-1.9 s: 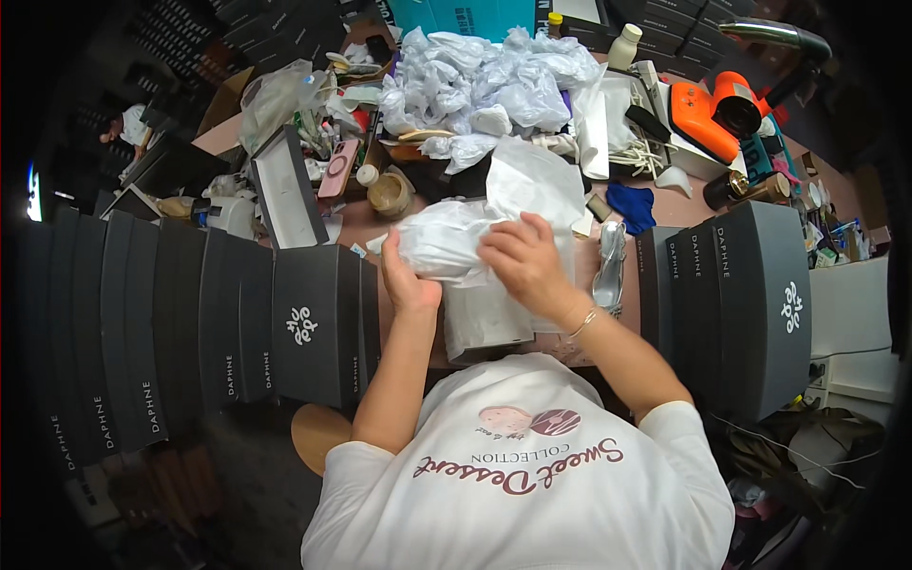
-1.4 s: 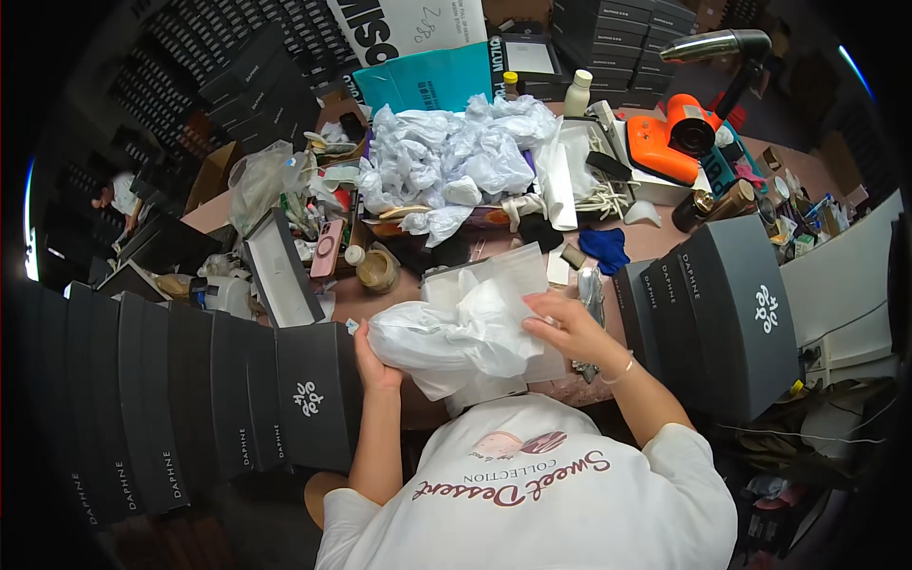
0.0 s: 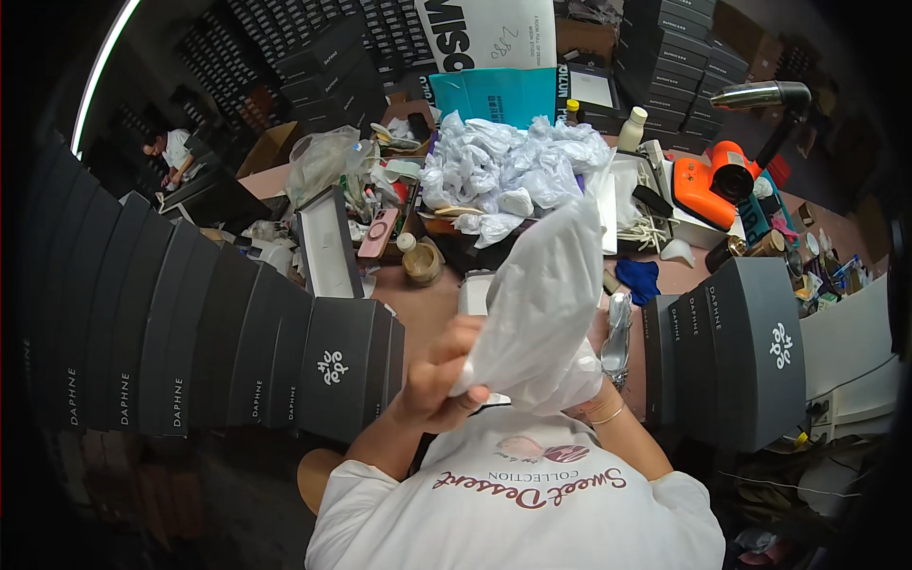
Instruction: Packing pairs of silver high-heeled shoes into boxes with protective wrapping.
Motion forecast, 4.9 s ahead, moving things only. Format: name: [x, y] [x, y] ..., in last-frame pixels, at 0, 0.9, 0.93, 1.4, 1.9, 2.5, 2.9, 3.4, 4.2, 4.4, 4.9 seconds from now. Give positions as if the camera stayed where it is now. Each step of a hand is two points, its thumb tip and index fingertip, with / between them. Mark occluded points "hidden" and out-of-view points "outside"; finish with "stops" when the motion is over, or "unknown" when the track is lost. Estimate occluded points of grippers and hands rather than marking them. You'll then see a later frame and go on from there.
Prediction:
silver high-heeled shoe with jeweled bow: hidden hidden hidden [540, 402] [524, 343] [456, 333] [436, 339] [450, 329] [452, 337] [441, 322] [498, 349]
silver high-heeled shoe with jeweled bow: [617, 339] [617, 339] [617, 339] [617, 339] [617, 339] [613, 353] [612, 344] [612, 344] [577, 335] [511, 347] hidden
white fabric shoe bag: [542, 306] [519, 311] [512, 304] [385, 354] [414, 346] [414, 362] stops
white fabric shoe bag: hidden hidden hidden hidden [495, 376] [495, 376] [513, 315] [506, 328] [488, 341] stops
crumpled white tissue paper: hidden hidden hidden hidden [490, 315] [455, 287] [430, 302] [441, 284] [450, 296] [427, 283] [483, 307]
left hand: [500, 380]/[503, 349] [458, 260]/[464, 263] [448, 264]/[456, 270] [253, 288]/[296, 275] [434, 367]/[428, 351] [462, 334]/[467, 328] [438, 338]/[430, 326] [445, 331]/[447, 319] [453, 341]/[496, 342] [425, 341]/[468, 313] [514, 368]/[483, 345]
right hand: [550, 348]/[534, 318] [555, 352]/[530, 308] [557, 353]/[530, 309] [573, 388]/[537, 348] [556, 388]/[564, 360] [624, 337]/[635, 325] [501, 354]/[494, 318] [504, 369]/[498, 355] [586, 299]/[573, 283] [526, 319]/[522, 302] [505, 348]/[501, 334]

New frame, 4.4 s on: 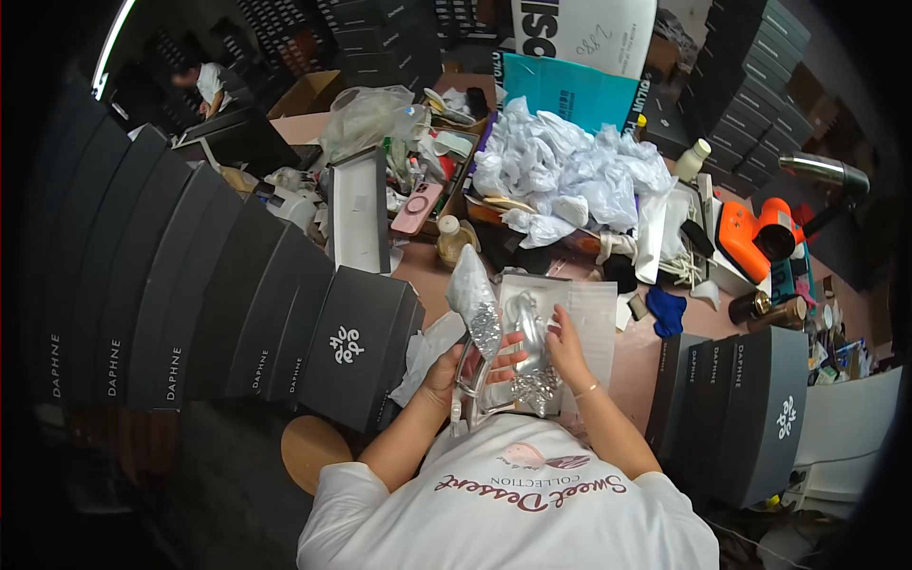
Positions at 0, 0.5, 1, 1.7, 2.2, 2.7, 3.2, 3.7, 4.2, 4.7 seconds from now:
silver high-heeled shoe with jeweled bow: [475, 325] [521, 357] [517, 351] [583, 400] [595, 389] [546, 375] [510, 343] [435, 338] [429, 355] [453, 337]
silver high-heeled shoe with jeweled bow: [530, 353] hidden hidden [509, 329] [509, 329] [509, 329] [509, 329] [509, 329] [520, 339] [547, 319]
crumpled white tissue paper: [469, 282] [518, 315] [514, 306] [608, 357] [636, 351] [579, 314] [563, 280] [528, 305] stops
left hand: [458, 346]/[502, 317] [536, 382]/[505, 349] [530, 374]/[515, 340] [597, 391]/[596, 372] [588, 359]/[610, 373] [535, 340]/[567, 363] [492, 345]/[520, 352] [448, 337]/[490, 335] [444, 355]/[486, 350] [467, 342]/[508, 332]
right hand: [553, 330]/[552, 312] [529, 357]/[527, 342] [537, 345]/[538, 334] [588, 368]/[594, 362] [773, 340]/[761, 330] [580, 334]/[588, 308] [564, 306]/[558, 298] [537, 317]/[539, 308] [538, 359]/[532, 350] [578, 327]/[549, 312]

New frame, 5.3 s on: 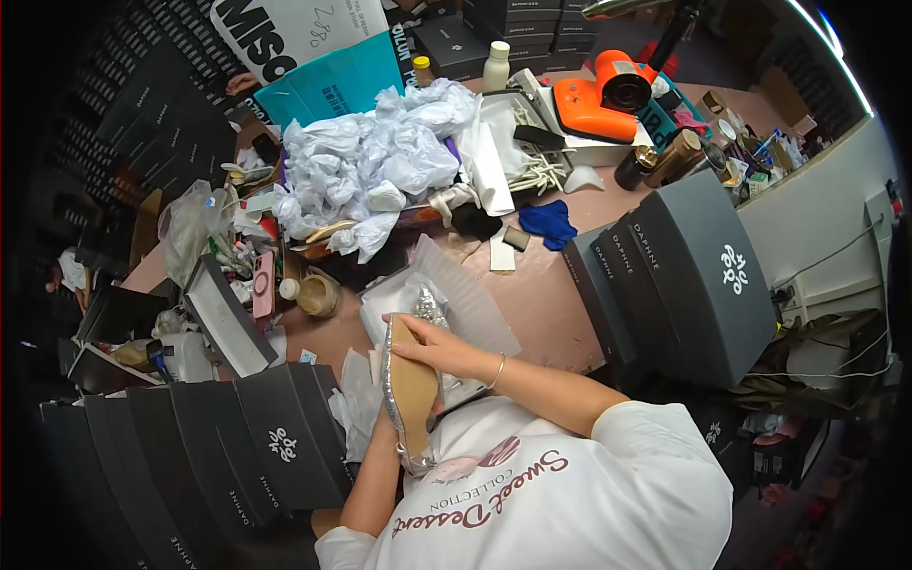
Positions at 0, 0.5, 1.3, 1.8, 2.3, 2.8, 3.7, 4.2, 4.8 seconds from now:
silver high-heeled shoe with jeweled bow: [410, 392] [422, 379] [414, 383] [396, 398] [391, 404] [399, 399] [390, 418] [397, 422] [381, 427]
small yellowish cleaning cloth: hidden [460, 247] [472, 264] [397, 350] [396, 362] [418, 366] [313, 291] [414, 226] [355, 336]
small clear plastic bottle with white cap: [306, 294] [306, 294] [306, 294] [306, 294] [306, 294] [306, 294] [306, 296] [366, 232] [306, 293]
left hand: [400, 382]/[420, 372] [392, 346]/[428, 341] [383, 343]/[424, 330] [357, 372]/[388, 345] [354, 375]/[383, 352] [364, 366]/[395, 352] [354, 400]/[379, 380] [358, 400]/[387, 374] [339, 403]/[370, 380]
right hand: [396, 349]/[387, 322] [490, 272]/[490, 265] [483, 252]/[480, 256] [404, 382]/[381, 337] [393, 360]/[376, 342] [407, 378]/[397, 358] [314, 294]/[289, 282] [406, 214]/[402, 207] [348, 339]/[323, 324]

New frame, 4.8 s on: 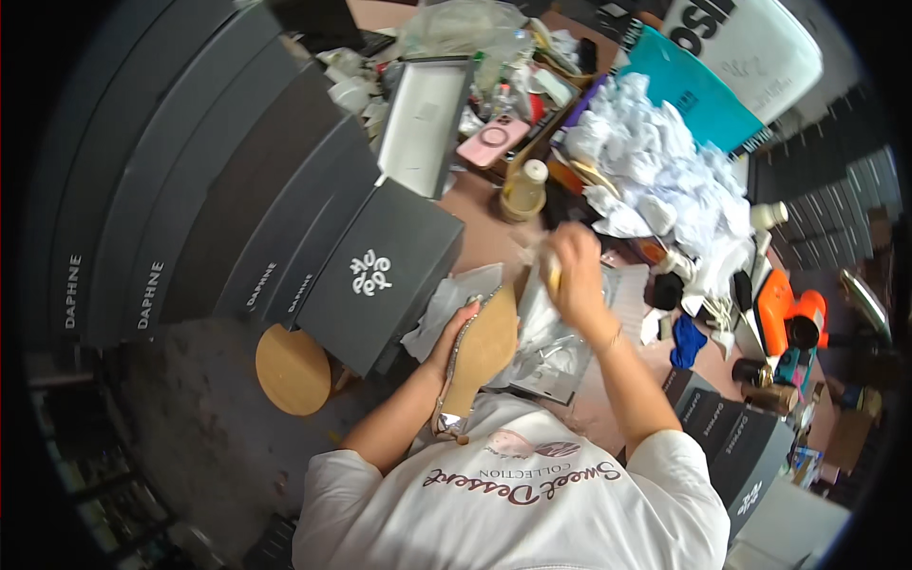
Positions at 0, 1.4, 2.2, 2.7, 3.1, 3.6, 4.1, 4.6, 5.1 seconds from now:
silver high-heeled shoe with jeweled bow: [480, 352] [469, 351] [481, 363] [356, 236] [300, 234] [494, 363] [481, 370] [467, 329] [471, 278]
silver high-heeled shoe with jeweled bow: [549, 356] [549, 356] [549, 356] [549, 356] [549, 356] [549, 356] [549, 356] [549, 356] [572, 317]
small yellowish cleaning cloth: [551, 274] [505, 401] [555, 321] [566, 341] [554, 364] [557, 342] [550, 334] [588, 306] [594, 358]
left hand: [473, 299]/[511, 309] [516, 317]/[542, 330] [514, 327]/[536, 346] [344, 197]/[371, 195] [303, 195]/[334, 198] [529, 326]/[564, 335] [524, 323]/[559, 342] [518, 291]/[542, 305] [546, 345]/[557, 316]
right hand: [544, 268]/[548, 239] [519, 383]/[526, 374] [546, 330]/[553, 320] [551, 343]/[556, 337] [540, 370]/[547, 362] [532, 373]/[543, 367] [527, 373]/[539, 365] [575, 304]/[581, 304] [607, 340]/[596, 344]

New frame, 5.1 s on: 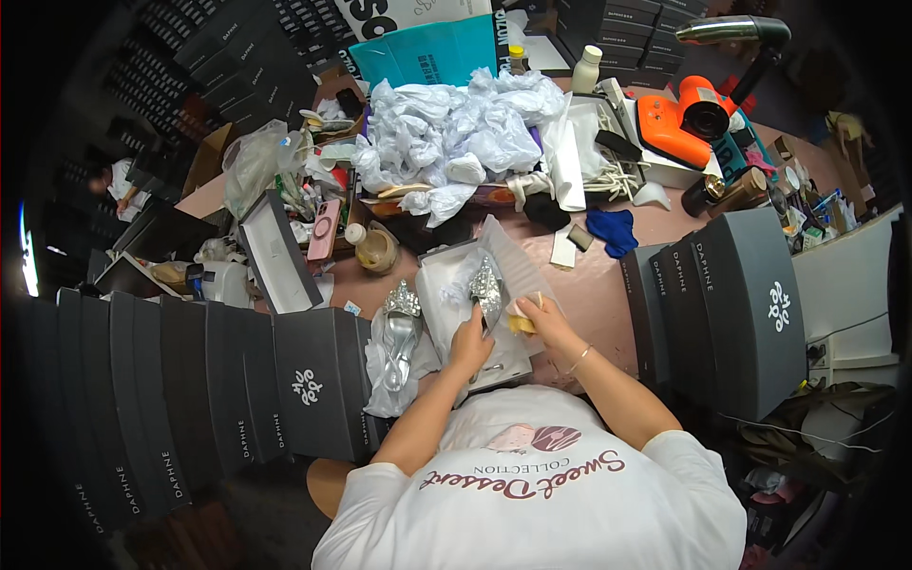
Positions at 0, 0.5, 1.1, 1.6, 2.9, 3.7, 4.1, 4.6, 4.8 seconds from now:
silver high-heeled shoe with jeweled bow: [486, 302] [469, 376] [464, 372] [469, 384] [454, 366] [429, 334] [434, 315] [487, 318] [494, 318]
small yellowish cleaning cloth: [523, 319] [464, 289] [476, 394] [453, 372] [506, 320] hidden hidden hidden hidden
left hand: [489, 339]/[478, 310] [434, 333]/[475, 325] [434, 341]/[471, 330] [437, 345]/[466, 341] [420, 333]/[462, 314] [383, 294]/[419, 278] [386, 282]/[423, 262] [397, 359]/[391, 352] [409, 356]/[396, 356]
right hand: [520, 297]/[516, 307] [459, 278]/[460, 279] [476, 393]/[472, 380] [452, 365]/[452, 353] [483, 330]/[480, 326] [468, 390]/[453, 376] [473, 391]/[458, 369] [489, 337]/[478, 338] [495, 331]/[481, 333]

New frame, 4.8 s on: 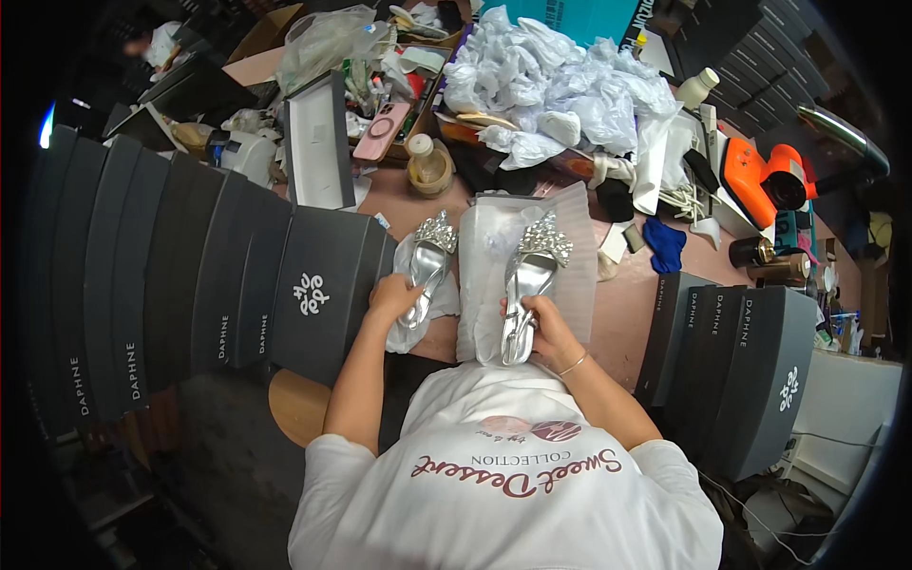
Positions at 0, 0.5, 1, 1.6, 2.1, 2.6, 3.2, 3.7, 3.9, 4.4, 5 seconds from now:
silver high-heeled shoe with jeweled bow: [429, 264] [433, 257] [445, 252] [529, 263] [515, 240] [502, 240] [532, 384] [552, 343] [578, 322] [615, 329] [570, 338]
left hand: [423, 291]/[408, 287] [420, 279]/[420, 268] [432, 259]/[459, 254] [555, 281]/[555, 254] [529, 262]/[520, 221] [532, 249]/[517, 221] [531, 407]/[522, 366] [520, 419]/[509, 413] [543, 419]/[533, 423] [505, 387]/[505, 381] [553, 377]/[558, 372]
right hand: [527, 298]/[510, 294] [518, 293]/[534, 271] [479, 343]/[485, 305] [565, 362]/[558, 363] [568, 343]/[582, 316] [552, 345]/[533, 355] [523, 413]/[516, 391] [547, 383]/[544, 359] [585, 347]/[568, 336] [622, 337]/[614, 333] [632, 422]/[636, 411]

